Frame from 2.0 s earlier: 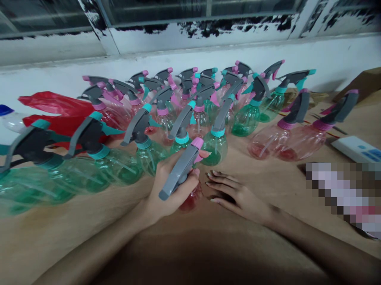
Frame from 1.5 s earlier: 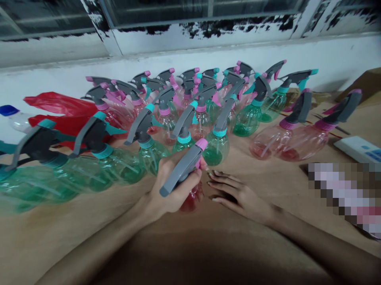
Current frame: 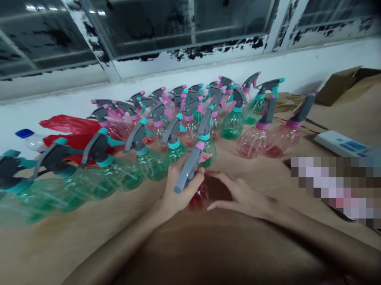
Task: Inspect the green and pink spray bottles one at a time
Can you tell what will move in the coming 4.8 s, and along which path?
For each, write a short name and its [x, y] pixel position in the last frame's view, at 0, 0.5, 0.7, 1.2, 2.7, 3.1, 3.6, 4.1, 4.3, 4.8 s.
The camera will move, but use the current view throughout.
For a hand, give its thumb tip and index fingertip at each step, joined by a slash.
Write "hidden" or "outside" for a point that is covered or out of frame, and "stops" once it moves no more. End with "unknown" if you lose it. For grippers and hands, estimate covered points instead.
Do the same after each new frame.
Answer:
pink spray bottle with grey trigger head: [195, 180] [240, 166] [251, 162] [238, 147] [229, 136] stops
pink spray bottle with grey trigger head: [256, 135] [256, 135] [256, 135] [256, 135] [255, 132] [253, 133] [257, 149] [244, 166] [236, 173] [203, 187]
left hand: [202, 169]/[209, 161] [247, 156]/[247, 145] [263, 152]/[255, 138] [221, 169]/[218, 156] [223, 183]/[226, 183] [223, 184]/[226, 184] [234, 176]/[235, 172] [269, 168]/[258, 141] [259, 166]/[251, 144] [209, 174]/[218, 156]
right hand: [211, 206]/[205, 174] [228, 194]/[232, 166] [235, 185]/[239, 158] [234, 161]/[242, 145] [261, 132]/[269, 121] [254, 132]/[260, 123] [258, 151]/[260, 140] [244, 187]/[247, 171] [229, 192]/[233, 175] [193, 224]/[198, 177]

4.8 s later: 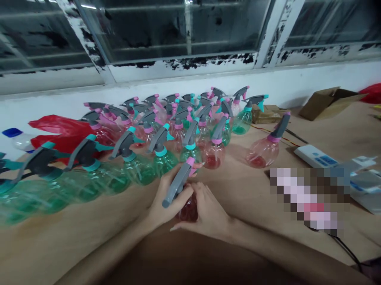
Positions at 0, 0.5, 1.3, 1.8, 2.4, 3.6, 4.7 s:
pink spray bottle with grey trigger head: [186, 196] [174, 195] [172, 197] [171, 197] [172, 190] [172, 194] [172, 194]
left hand: [190, 184]/[199, 168] [181, 188]/[192, 172] [179, 189]/[190, 178] [179, 190]/[187, 183] [179, 181]/[182, 183] stops
right hand: [173, 231]/[181, 186] [168, 238]/[173, 184] [198, 205]/[194, 185] stops

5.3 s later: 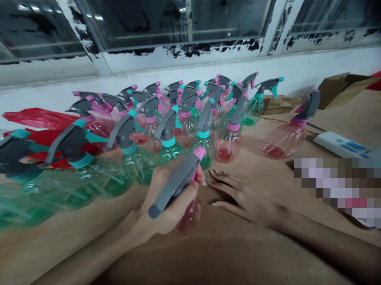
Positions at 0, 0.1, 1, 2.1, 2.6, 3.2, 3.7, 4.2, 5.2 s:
pink spray bottle with grey trigger head: [186, 196] [185, 192] stops
left hand: [197, 182]/[203, 182] [196, 175]/[200, 177] [198, 176]/[199, 178] [199, 175]/[201, 173] [198, 175]/[198, 177] [198, 176]/[206, 166] [200, 178]/[204, 169] [200, 184]/[202, 166] [198, 184]/[201, 170]

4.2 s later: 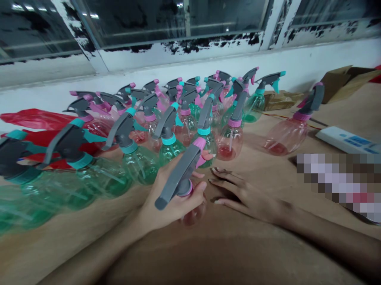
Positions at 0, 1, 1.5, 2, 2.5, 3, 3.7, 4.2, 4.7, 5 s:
pink spray bottle with grey trigger head: [188, 188] [189, 189] [188, 190] [189, 190] [188, 190] [188, 189] [188, 190] [184, 195] [182, 192] [186, 188]
left hand: [202, 182]/[204, 164] [200, 182]/[203, 167] [197, 183]/[201, 179] [199, 181]/[205, 166] [198, 180]/[201, 165] [200, 181]/[204, 161] [198, 180]/[204, 170] [196, 187]/[203, 180] [197, 181]/[199, 158] [199, 179]/[201, 152]
right hand: [220, 202]/[211, 181] [220, 202]/[211, 181] [220, 202]/[210, 181] [220, 203]/[210, 180] [220, 202]/[211, 180] [220, 202]/[211, 181] [220, 203]/[211, 182] [219, 202]/[210, 180] [218, 203]/[209, 181] [217, 220]/[206, 181]

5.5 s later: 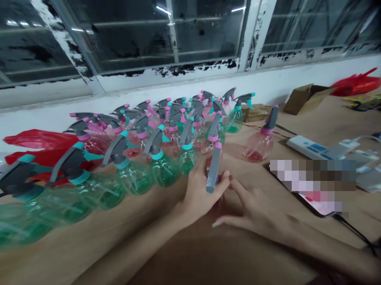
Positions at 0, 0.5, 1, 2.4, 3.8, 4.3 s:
pink spray bottle with grey trigger head: [213, 182] [259, 165] [247, 152] [237, 141] stops
pink spray bottle with grey trigger head: [261, 140] [261, 140] [261, 140] [261, 140] [187, 202] [177, 205]
left hand: [223, 174]/[219, 159] [275, 166]/[264, 138] [234, 180]/[233, 159] [235, 172]/[235, 167] [194, 192]/[197, 168] [178, 196]/[187, 175]
right hand: [216, 222]/[215, 179] [248, 189]/[249, 169] [243, 163]/[249, 150] [264, 144]/[271, 130] [172, 245]/[183, 199] [186, 238]/[179, 193]

